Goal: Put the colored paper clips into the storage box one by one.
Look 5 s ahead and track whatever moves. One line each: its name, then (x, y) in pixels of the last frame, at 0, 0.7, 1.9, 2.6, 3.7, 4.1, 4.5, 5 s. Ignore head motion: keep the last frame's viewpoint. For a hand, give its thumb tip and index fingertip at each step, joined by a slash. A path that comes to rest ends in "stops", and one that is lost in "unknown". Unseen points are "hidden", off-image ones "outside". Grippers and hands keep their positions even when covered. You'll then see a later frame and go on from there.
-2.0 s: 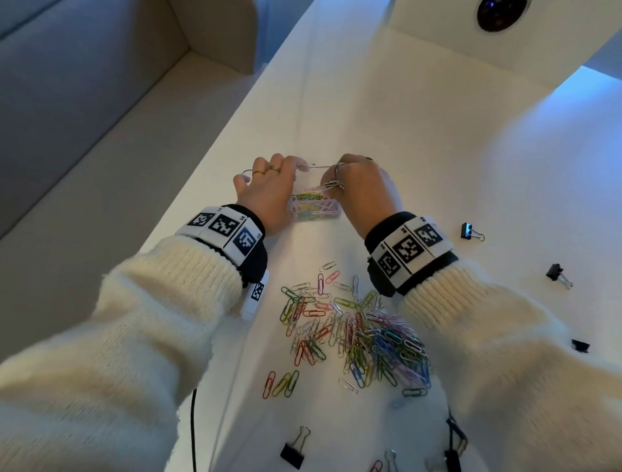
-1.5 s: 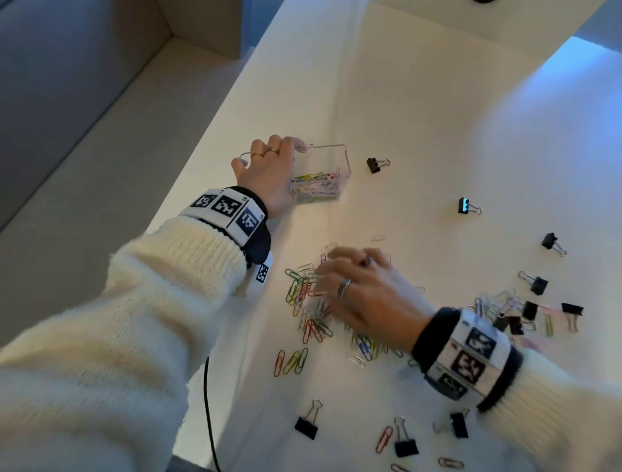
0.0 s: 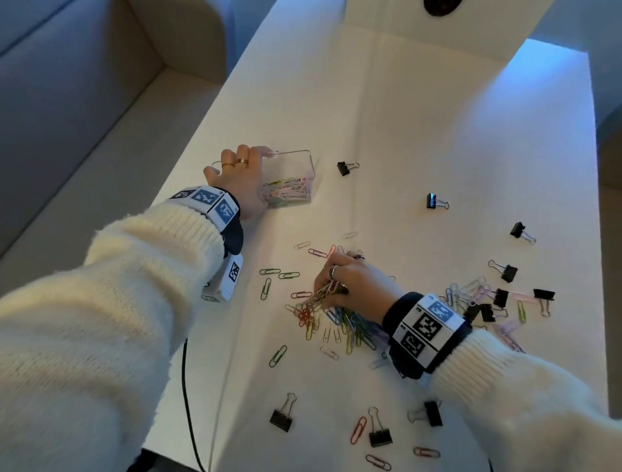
bunch of colored paper clips: (326, 292) (298, 177) hidden hidden hidden hidden hidden hidden
bunch of colored paper clips: hidden hidden (338, 306) (343, 217) (280, 197) hidden hidden hidden
left hand: (268, 199)/(268, 151) (270, 211)/(270, 165) (271, 215)/(271, 167) (265, 213)/(271, 167) stops
right hand: (317, 304)/(312, 287) (294, 179)/(294, 168) (325, 326)/(327, 289) (321, 220)/(318, 214) (290, 201)/(286, 188) (295, 201)/(286, 199) (283, 202)/(272, 187) (299, 211)/(305, 206)

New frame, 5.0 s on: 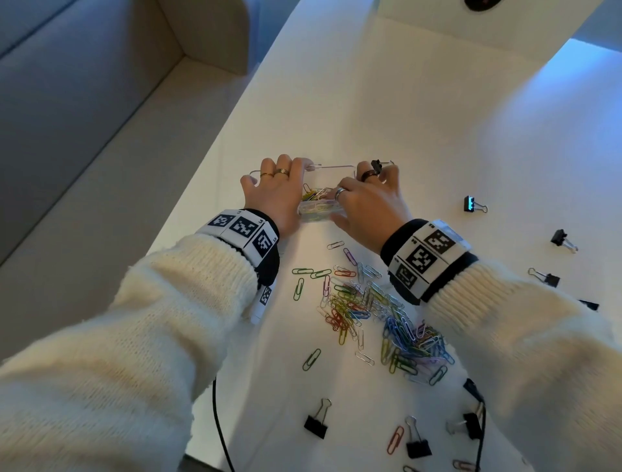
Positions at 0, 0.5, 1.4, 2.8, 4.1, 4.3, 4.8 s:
bunch of colored paper clips: hidden hidden (346, 295) (317, 198) hidden hidden hidden
bunch of colored paper clips: hidden hidden hidden hidden hidden (400, 329) (400, 292)
right hand: (336, 209)/(341, 205) (311, 301)/(291, 269) (340, 304)/(336, 298) (332, 193)/(330, 189) (380, 333)/(380, 287) (380, 359)/(379, 304) (387, 300)/(380, 291)

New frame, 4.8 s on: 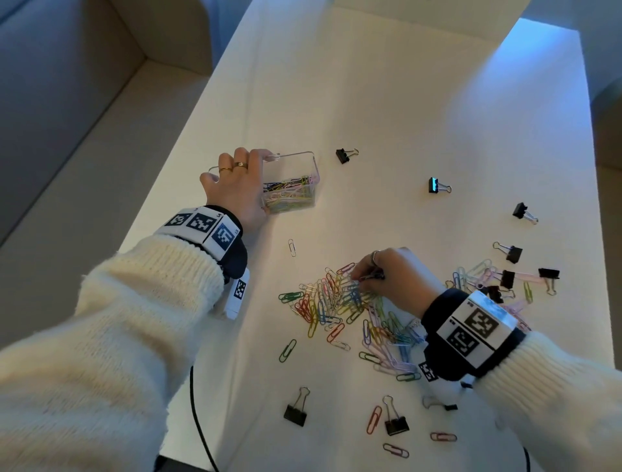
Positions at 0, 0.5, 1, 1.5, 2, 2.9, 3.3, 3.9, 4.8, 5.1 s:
bunch of colored paper clips: (370, 276) (305, 153) (285, 183) hidden hidden hidden hidden hidden hidden hidden
bunch of colored paper clips: hidden hidden hidden hidden hidden (329, 302) (322, 229) (281, 189) hidden hidden
right hand: (357, 286)/(351, 277) (294, 160)/(285, 152) (292, 159)/(295, 165) (316, 297)/(306, 283) (320, 294)/(309, 277) (329, 297)/(323, 294) (319, 227)/(319, 228) (287, 171)/(286, 165) (284, 188)/(271, 175) (298, 180)/(302, 167)

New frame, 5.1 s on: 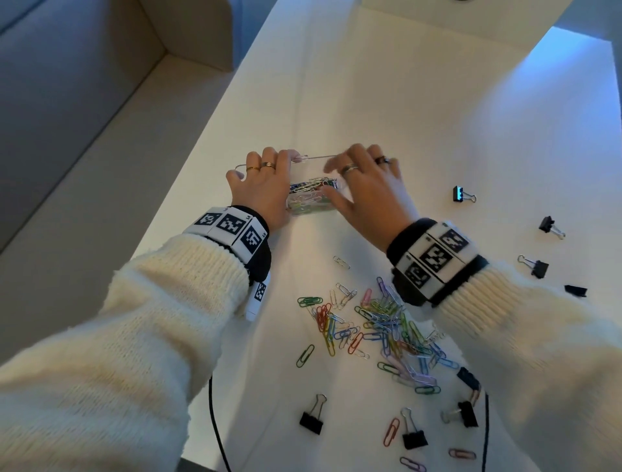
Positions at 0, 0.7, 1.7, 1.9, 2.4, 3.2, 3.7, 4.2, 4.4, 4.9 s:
bunch of colored paper clips: (322, 314) (320, 318) (327, 265) (323, 175) (316, 183) hidden hidden hidden hidden hidden
left hand: (290, 205)/(293, 153) (301, 204)/(294, 154) (298, 205)/(293, 153) (294, 205)/(293, 154) (297, 206)/(294, 154) (310, 206)/(305, 133) (332, 369)/(330, 345) (405, 396)/(387, 373) (420, 412)/(391, 367) (371, 333)/(352, 280)
right hand: (326, 184)/(329, 169) (309, 351)/(297, 296) (321, 262)/(323, 260) (329, 171)/(329, 168) (293, 314)/(275, 286) (354, 333)/(337, 310) (395, 345)/(395, 349) (405, 397)/(412, 329) (417, 357)/(433, 324) (409, 344)/(424, 296)

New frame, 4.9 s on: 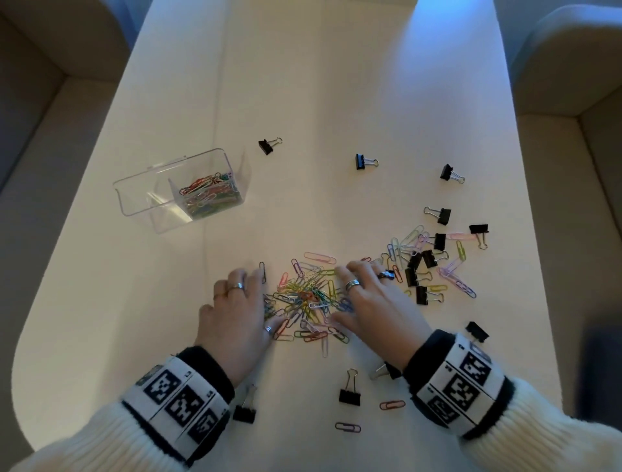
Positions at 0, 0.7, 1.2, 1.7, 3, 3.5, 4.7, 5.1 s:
bunch of colored paper clips: (308, 297) (307, 296) (296, 284) (210, 164) (202, 188) (201, 194) (209, 187) (209, 187)
left hand: (288, 315)/(265, 269) (290, 312)/(297, 268) (222, 236)/(234, 219) (194, 266)/(188, 227) (141, 224)/(159, 208) (140, 220)/(163, 208) (251, 277)/(251, 240) (324, 323)/(317, 268)
right hand: (325, 316)/(337, 267) (303, 326)/(303, 260) (285, 287)/(282, 276) (207, 164)/(201, 156) (217, 181)/(206, 183) (208, 191)/(194, 187) (362, 256)/(358, 232) (347, 316)/(353, 278)

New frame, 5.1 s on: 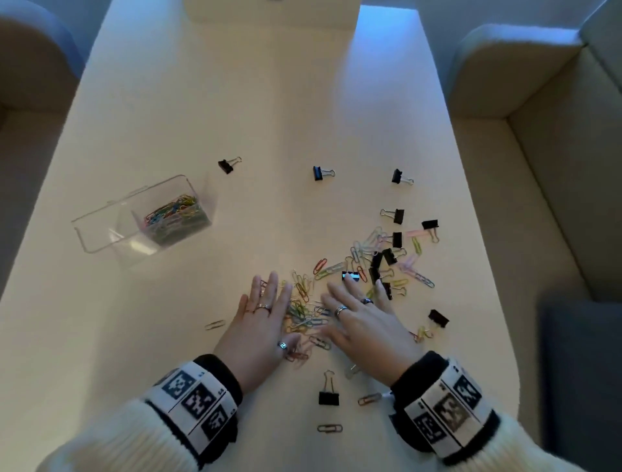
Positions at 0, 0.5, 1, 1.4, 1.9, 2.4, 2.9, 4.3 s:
shiny black binder clip: (361, 332) (361, 332) (361, 332) (361, 332) (361, 332) (361, 332) (361, 332) (373, 321)
left hand: (299, 330)/(288, 278) (340, 312)/(330, 263) (359, 259)/(372, 235) (363, 255)/(364, 247) (336, 245)/(346, 223) (322, 248)/(339, 223) (337, 267)/(333, 235) (345, 326)/(356, 322)
right hand: (319, 320)/(323, 283) (381, 294)/(372, 263) (371, 308)/(368, 286) (384, 266)/(384, 253) (393, 253)/(385, 236) (389, 245)/(366, 220) (436, 290)/(414, 260) (375, 292)/(380, 285)

